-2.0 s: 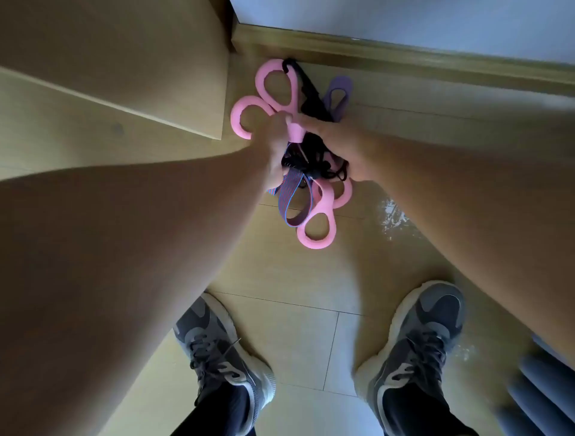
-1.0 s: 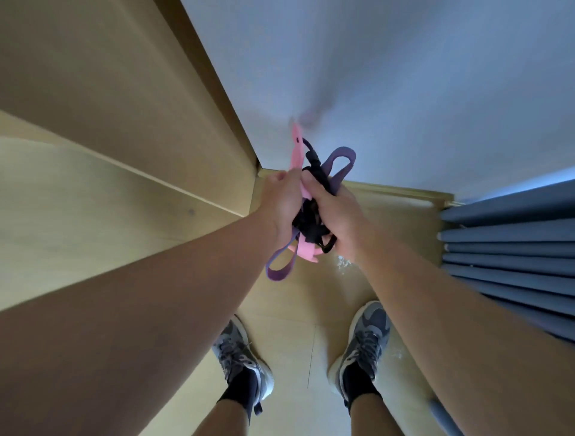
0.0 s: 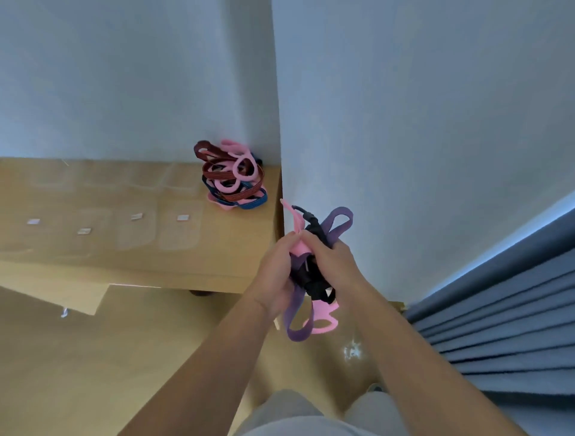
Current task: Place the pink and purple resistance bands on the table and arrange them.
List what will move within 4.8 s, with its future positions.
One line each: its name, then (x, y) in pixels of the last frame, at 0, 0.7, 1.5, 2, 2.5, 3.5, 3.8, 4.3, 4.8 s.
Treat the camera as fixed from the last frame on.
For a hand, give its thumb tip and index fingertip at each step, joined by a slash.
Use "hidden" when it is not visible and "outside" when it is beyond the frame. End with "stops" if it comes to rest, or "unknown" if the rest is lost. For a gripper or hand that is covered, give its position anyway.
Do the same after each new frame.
black strap with hooks: (310, 270) (246, 207) (228, 174) (224, 182) (210, 184) (200, 175) (200, 172) (204, 153) (190, 138)
purple striped strap with hooks: (298, 310) (237, 245) (217, 207) (206, 212) (202, 196) (207, 198) stops
pink figure-eight resistance band: (296, 229) (235, 168) (223, 155) (222, 160) (214, 161) (207, 146) (212, 148) (203, 106) (205, 95)
pink figure-eight resistance band: (322, 315) (270, 261) (247, 229) (253, 238) (253, 234) (247, 227) stops
left hand: (305, 237)/(319, 237) (236, 177)/(247, 165) (218, 162)/(222, 153) (225, 159)/(223, 170) (207, 165)/(205, 163) (207, 134)/(206, 131) (211, 159)/(217, 159) (198, 165)/(215, 156) (204, 141)/(208, 147)
right hand: (300, 234)/(299, 244) (238, 169)/(241, 175) (225, 162)/(225, 172) (239, 184)/(247, 193) (236, 175)/(237, 185) (219, 143)/(216, 134) (215, 130)/(213, 123) (211, 91)/(216, 92) (209, 80)/(220, 84)

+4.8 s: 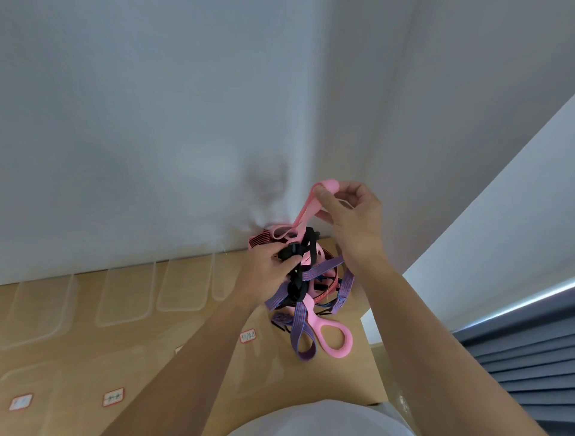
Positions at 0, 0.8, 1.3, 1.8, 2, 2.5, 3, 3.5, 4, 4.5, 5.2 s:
black strap with hooks: (299, 265) (243, 251) (202, 300) (168, 426) outside outside outside outside (49, 399) (50, 371) outside
pink figure-eight resistance band: (311, 207) (313, 225) (297, 238) (293, 311) (286, 373) (230, 360) (240, 358) (253, 355) (247, 346) (252, 348) (252, 348)
left hand: (301, 256)/(296, 257) (223, 195)/(236, 199) (188, 232)/(201, 234) (115, 331)/(152, 362) (118, 389)/outside (25, 403)/(35, 428) outside outside (33, 332)/(40, 350) (32, 317)/(27, 335) outside
right hand: (319, 190)/(329, 190) (305, 197)/(319, 201) (288, 206)/(288, 199) (277, 274)/(269, 260) (254, 310)/(257, 318) (226, 319)/(221, 331) (216, 319)/(233, 317) (238, 327)/(246, 319) (239, 331)/(243, 329) (61, 342)/(53, 370) outside

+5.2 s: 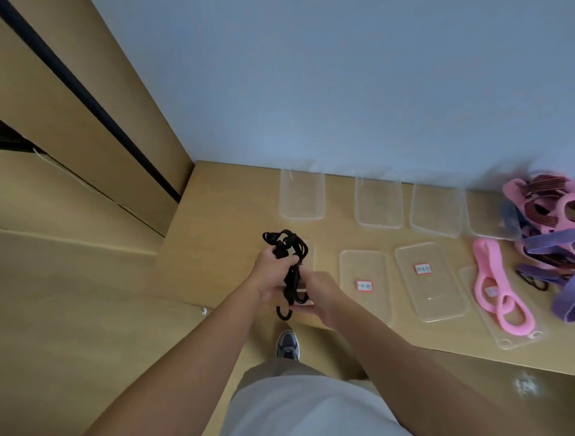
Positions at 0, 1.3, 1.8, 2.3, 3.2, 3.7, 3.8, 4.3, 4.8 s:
black strap with hooks: (289, 265) (299, 258) stops
purple striped strap with hooks: (553, 261) (553, 261) (553, 261) (572, 248) outside outside outside outside outside
left hand: (295, 258)/(294, 251) (509, 266)/(498, 236) (566, 267)/(553, 253) outside outside outside outside outside outside
right hand: (299, 270)/(286, 279) (574, 289)/(574, 277) outside outside outside outside outside outside outside

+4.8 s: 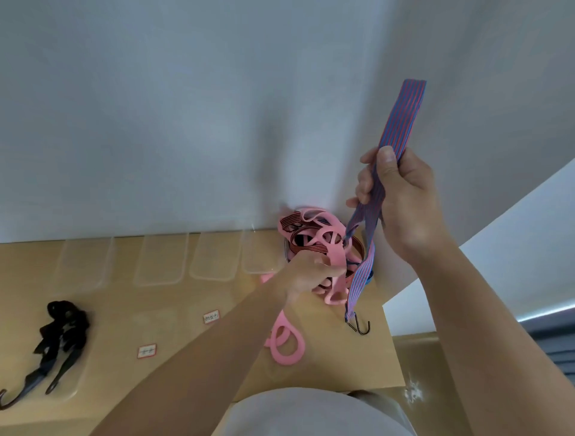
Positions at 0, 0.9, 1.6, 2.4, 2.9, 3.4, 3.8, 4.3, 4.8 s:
purple striped strap with hooks: (382, 180) (378, 206) (385, 210) (384, 227) (313, 197) (244, 196) (203, 236) (117, 398) outside
pink figure-eight resistance band: (336, 265) (321, 214) (282, 268) (210, 335) (217, 331) (219, 333) (212, 340) (207, 341) (207, 341)
left hand: (342, 272)/(337, 278) (330, 194)/(329, 198) (283, 254)/(286, 231) (197, 309)/(204, 298) (206, 314)/(195, 301) (200, 310)/(204, 302) (189, 319)/(198, 306) (199, 401)/(210, 392) (175, 387)/(197, 397)
right hand: (382, 150)/(363, 162) (372, 187)/(358, 197) (373, 178)/(361, 190) (358, 177)/(349, 201) (295, 141)/(278, 167) (232, 136)/(211, 161) (187, 154)/(169, 190) (59, 245)/(48, 292) outside

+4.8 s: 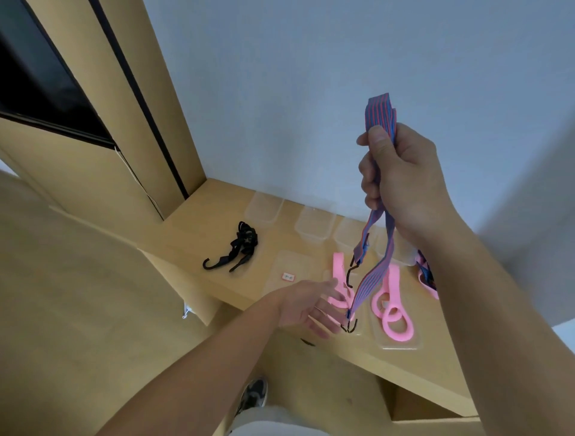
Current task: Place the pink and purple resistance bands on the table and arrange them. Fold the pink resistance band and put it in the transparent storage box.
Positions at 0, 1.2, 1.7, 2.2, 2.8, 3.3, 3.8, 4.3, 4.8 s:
purple striped strap with hooks: (382, 193) (272, 178) (306, 228) (295, 256) (287, 263) (294, 260) stops
left hand: (343, 284)/(345, 305) (278, 241)/(283, 251) (282, 255)/(274, 235) (275, 258)/(283, 252) (276, 260)/(277, 262) (302, 241)/(305, 233) (368, 257)/(367, 236) (418, 269)/(415, 252) (444, 246)/(439, 241)
right hand: (377, 126)/(361, 144) (282, 137)/(263, 144) (282, 170)/(272, 176) (299, 223)/(290, 227) (282, 265)/(283, 266) (318, 244)/(330, 247) (409, 276)/(415, 274) (465, 289)/(464, 289) (477, 240)/(482, 248)

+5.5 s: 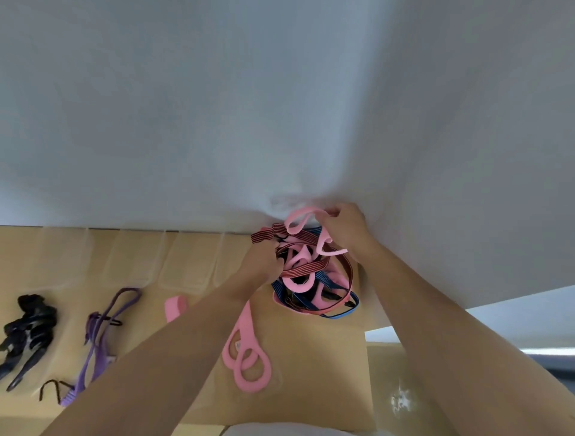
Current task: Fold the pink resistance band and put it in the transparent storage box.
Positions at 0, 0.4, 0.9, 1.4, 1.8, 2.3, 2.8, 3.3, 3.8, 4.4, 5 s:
pink figure-eight resistance band: (316, 229) (345, 196) (360, 247) (360, 258) (353, 259) (345, 267) (337, 297) (338, 343) (260, 389) (240, 378) outside
red and black striped strap: (296, 253) (298, 251) (309, 248) (316, 251) (321, 243) (319, 200) (329, 178) (325, 209) outside outside outside
left hand: (277, 257)/(280, 252) (277, 259)/(282, 262) (305, 253)/(297, 237) (299, 251)/(296, 247) (304, 245)/(302, 250) (309, 206)/(306, 212) (339, 165)/(337, 170) (325, 163)/(332, 174) outside outside outside
right hand: (318, 212)/(319, 214) (353, 196)/(345, 203) (362, 234)/(363, 243) (366, 241)/(366, 249) (358, 240)/(354, 246) (357, 240)/(357, 266) (354, 284)/(350, 298) (346, 321)/(337, 334) (260, 357)/(269, 372) (245, 349)/(261, 353) outside

